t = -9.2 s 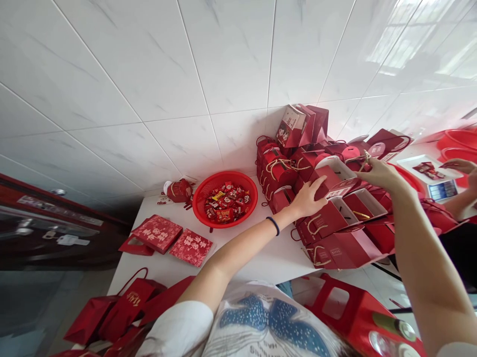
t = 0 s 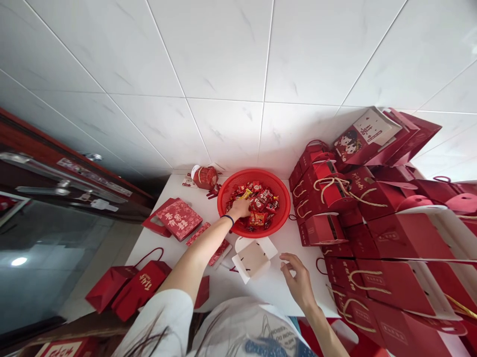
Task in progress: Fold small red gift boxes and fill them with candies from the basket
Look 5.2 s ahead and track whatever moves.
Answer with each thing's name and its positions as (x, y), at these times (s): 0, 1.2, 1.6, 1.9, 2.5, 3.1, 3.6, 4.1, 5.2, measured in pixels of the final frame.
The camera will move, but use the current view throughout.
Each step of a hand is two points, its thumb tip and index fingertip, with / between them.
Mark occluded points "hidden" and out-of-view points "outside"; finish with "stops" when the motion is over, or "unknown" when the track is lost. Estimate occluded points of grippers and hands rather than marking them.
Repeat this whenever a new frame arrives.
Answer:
red wrapped candy: hidden (237, 198) (274, 230) (280, 245) (278, 237) (289, 240) (291, 248) stops
yellow wrapped candy: hidden (246, 195) (246, 195) (254, 202) (270, 217) (282, 234) (285, 243) (283, 244) (281, 243)
right hand: (283, 261)/(277, 258) (273, 245)/(269, 244) (266, 239)/(266, 230) (276, 242)/(276, 242) (281, 229)/(277, 230) (283, 233)/(281, 234) (286, 240)/(285, 240) (283, 242)/(281, 238) (287, 243)/(280, 235)

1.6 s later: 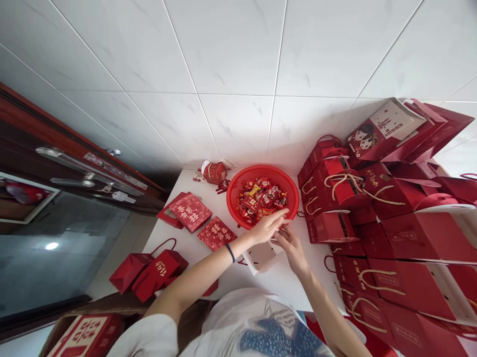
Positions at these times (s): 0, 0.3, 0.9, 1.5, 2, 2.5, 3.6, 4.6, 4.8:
red wrapped candy: (282, 225) (288, 239) (286, 232) (297, 235) (299, 243) (297, 244) (296, 245) (298, 248) (293, 247)
yellow wrapped candy: (254, 190) (262, 198) (278, 213) (290, 229) (294, 238) (291, 239) (289, 237) (290, 242) (285, 241)
red and orange snack packet: hidden hidden hidden hidden hidden hidden hidden (262, 194) (268, 217)
left hand: (280, 216)/(286, 209) (261, 197)/(264, 192) (277, 219)/(276, 216) (275, 218)/(282, 221) (256, 208)/(257, 191) (261, 202)/(257, 197) (263, 204)/(261, 201) (256, 191)/(255, 194) (261, 210)/(262, 212)
right hand: (274, 233)/(273, 225) (284, 237)/(283, 237) (289, 224)/(285, 225) (291, 228)/(289, 229) (294, 235)/(293, 236) (291, 237)/(288, 233) (295, 238)/(288, 230) (294, 241)/(288, 236) (289, 239)/(284, 233)

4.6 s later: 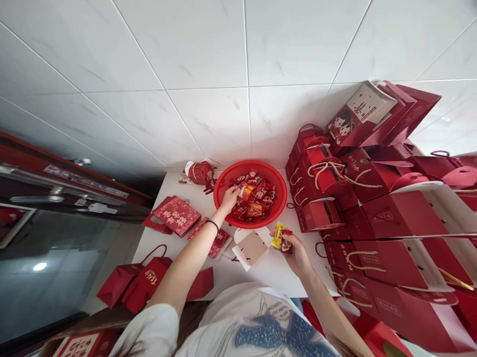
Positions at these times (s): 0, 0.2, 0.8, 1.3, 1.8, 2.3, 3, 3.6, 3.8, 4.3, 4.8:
small red gift box with cream label: (252, 247) (252, 247) (248, 254) (249, 255) (251, 256) (253, 252) (249, 259) (254, 252) (254, 252) (256, 254) (258, 254)
yellow wrapped candy: (278, 236) (273, 235) (249, 255) (251, 254) hidden hidden hidden hidden hidden hidden hidden
red and orange snack packet: (247, 191) (254, 214) (220, 247) (222, 254) (244, 261) (244, 271) (244, 271) hidden hidden hidden hidden
left hand: (243, 188)/(243, 191) (249, 207)/(250, 209) (214, 238)/(217, 230) (216, 244)/(219, 236) (240, 251)/(243, 241) (237, 258)/(241, 250) (230, 267)/(237, 252) (247, 256)/(248, 243) (245, 251)/(244, 234) (247, 255)/(254, 248) (255, 266)/(256, 249)
right hand: (282, 235)/(277, 230) (276, 234)/(272, 227) (249, 246)/(248, 248) (253, 247)/(247, 243) (252, 246)/(253, 238) (264, 248)/(259, 237) (262, 254)/(258, 248) (260, 258)/(258, 251) (261, 259)/(257, 253) (262, 254)/(268, 253) (269, 247)/(263, 243)

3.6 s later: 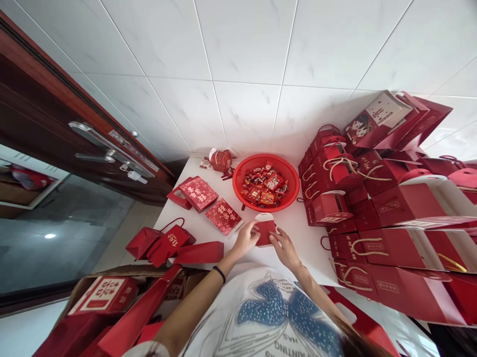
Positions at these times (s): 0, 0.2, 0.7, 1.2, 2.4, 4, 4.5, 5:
small red gift box with cream label: (265, 231) (265, 231) (266, 233) (267, 234) (266, 233) (413, 258) outside outside
left hand: (258, 234)/(260, 223) (256, 230)/(256, 215) (257, 233)/(265, 228) (264, 243)/(266, 230) (259, 229)/(262, 221) (286, 228)/(287, 221) (276, 233)/(273, 228) (287, 250)/(283, 243)
right hand: (270, 236)/(267, 233) (271, 236)/(267, 234) (271, 234)/(276, 235) (277, 231)/(272, 227) (274, 237)/(269, 235) outside unknown

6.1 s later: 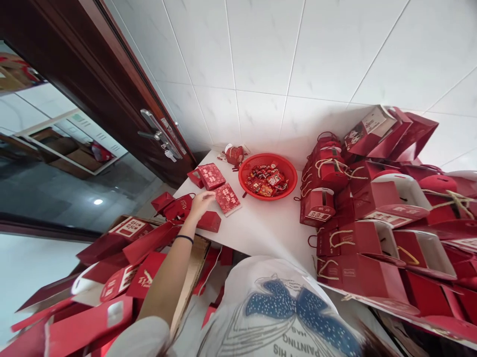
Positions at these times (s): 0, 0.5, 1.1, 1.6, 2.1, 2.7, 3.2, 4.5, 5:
small red gift box with gold lettering: (179, 207) (182, 206) (180, 207) (211, 191) (256, 226) (259, 217) (256, 214) (262, 215) (264, 212)
left hand: (214, 197)/(216, 195) (178, 197)/(178, 195) (173, 213)/(168, 213) (202, 195)/(203, 187) (253, 218)/(258, 224) (252, 219)/(259, 217) (246, 224)/(250, 208) (251, 225)/(258, 210) (255, 200)/(258, 196)

